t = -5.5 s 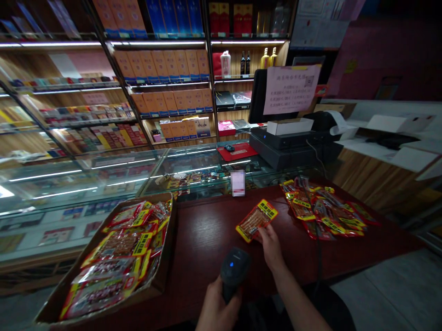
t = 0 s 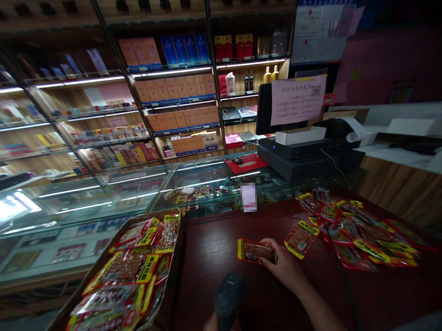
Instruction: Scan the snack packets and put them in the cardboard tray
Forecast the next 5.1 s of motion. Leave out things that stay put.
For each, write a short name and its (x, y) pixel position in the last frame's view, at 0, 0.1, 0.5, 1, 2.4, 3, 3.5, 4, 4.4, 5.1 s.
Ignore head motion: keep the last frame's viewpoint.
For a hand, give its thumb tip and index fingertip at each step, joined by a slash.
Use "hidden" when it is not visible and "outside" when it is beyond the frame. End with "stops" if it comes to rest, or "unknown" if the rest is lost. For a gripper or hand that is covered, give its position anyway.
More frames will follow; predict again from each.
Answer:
black barcode scanner: hidden hidden (225, 299) (220, 296) (234, 311) (222, 309) (228, 298) (229, 297) (230, 301) (242, 320)
yellow-edged snack stick packet: (256, 251) (261, 255) (213, 244) (163, 239) (163, 239) hidden hidden hidden hidden hidden
yellow-edged snack stick packet: (301, 238) (301, 238) (301, 238) (301, 238) (263, 258) (170, 232) stops
slim clear snack packet: hidden hidden hidden hidden hidden hidden hidden (290, 243) (273, 256) (267, 264)
right hand: (265, 258)/(262, 245) (268, 255)/(265, 244) (215, 245)/(218, 236) (218, 238)/(221, 225) (272, 271)/(267, 258) (173, 233)/(171, 223) (283, 230)/(295, 217) (271, 261)/(276, 244) (280, 267)/(281, 253) (276, 274)/(273, 250)

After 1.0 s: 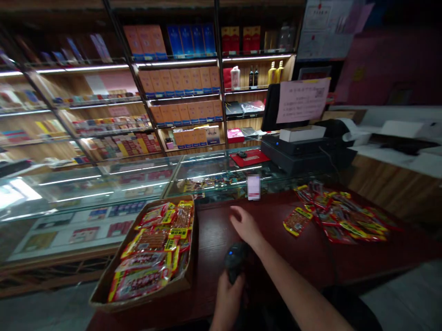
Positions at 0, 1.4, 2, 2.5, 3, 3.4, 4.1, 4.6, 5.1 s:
black barcode scanner: (235, 259) (247, 269) (237, 269) (242, 260) (242, 261) (243, 263) (253, 275) (244, 262) (238, 275)
yellow-edged snack stick packet: (298, 220) (268, 234) (190, 213) (188, 217) stops
slim clear snack packet: hidden hidden hidden hidden (289, 224) (275, 234) (270, 240) (251, 228) (185, 205)
left hand: (249, 271)/(246, 274) (254, 289)/(253, 290) (250, 279)/(249, 279) (252, 275)/(248, 277) (254, 275)/(249, 275) (252, 279)/(250, 279) (259, 298)/(256, 298) (253, 278)/(252, 277) (250, 273)/(248, 271)
right hand: (232, 218)/(233, 208) (275, 243)/(271, 234) (193, 213)/(190, 206) (284, 213)/(295, 204) (274, 237)/(278, 225) (281, 241)/(282, 231) (279, 245)/(276, 228) (260, 233)/(258, 225) (187, 211)/(185, 205)

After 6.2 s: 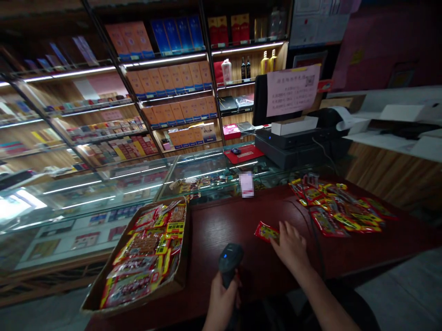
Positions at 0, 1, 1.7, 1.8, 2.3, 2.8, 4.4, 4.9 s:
small red snack packet: (267, 233) (258, 228) (252, 228) (243, 226) (188, 230) (172, 224) (197, 231) (202, 223)
left hand: (240, 275)/(237, 275) (242, 289)/(240, 289) (239, 275)/(237, 276) (237, 271)/(236, 272) (237, 276)/(236, 274) (239, 277)/(239, 267) (233, 285)/(228, 277) unknown
right hand: (273, 238)/(276, 225) (256, 243)/(258, 229) (255, 234)/(254, 230) (248, 231)/(248, 224) (201, 235)/(198, 226) (185, 228)/(183, 218) (203, 239)/(204, 220) (208, 219)/(204, 209)

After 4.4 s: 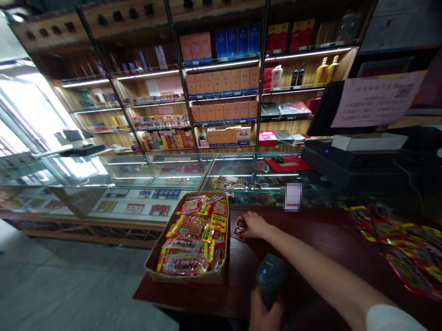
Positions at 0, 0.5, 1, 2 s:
small red snack packet: (240, 228) (249, 222) (234, 193) (226, 203)
right hand: (241, 237)/(242, 219) (250, 219)/(245, 208) (234, 202)/(233, 190) (309, 263)/(308, 249)

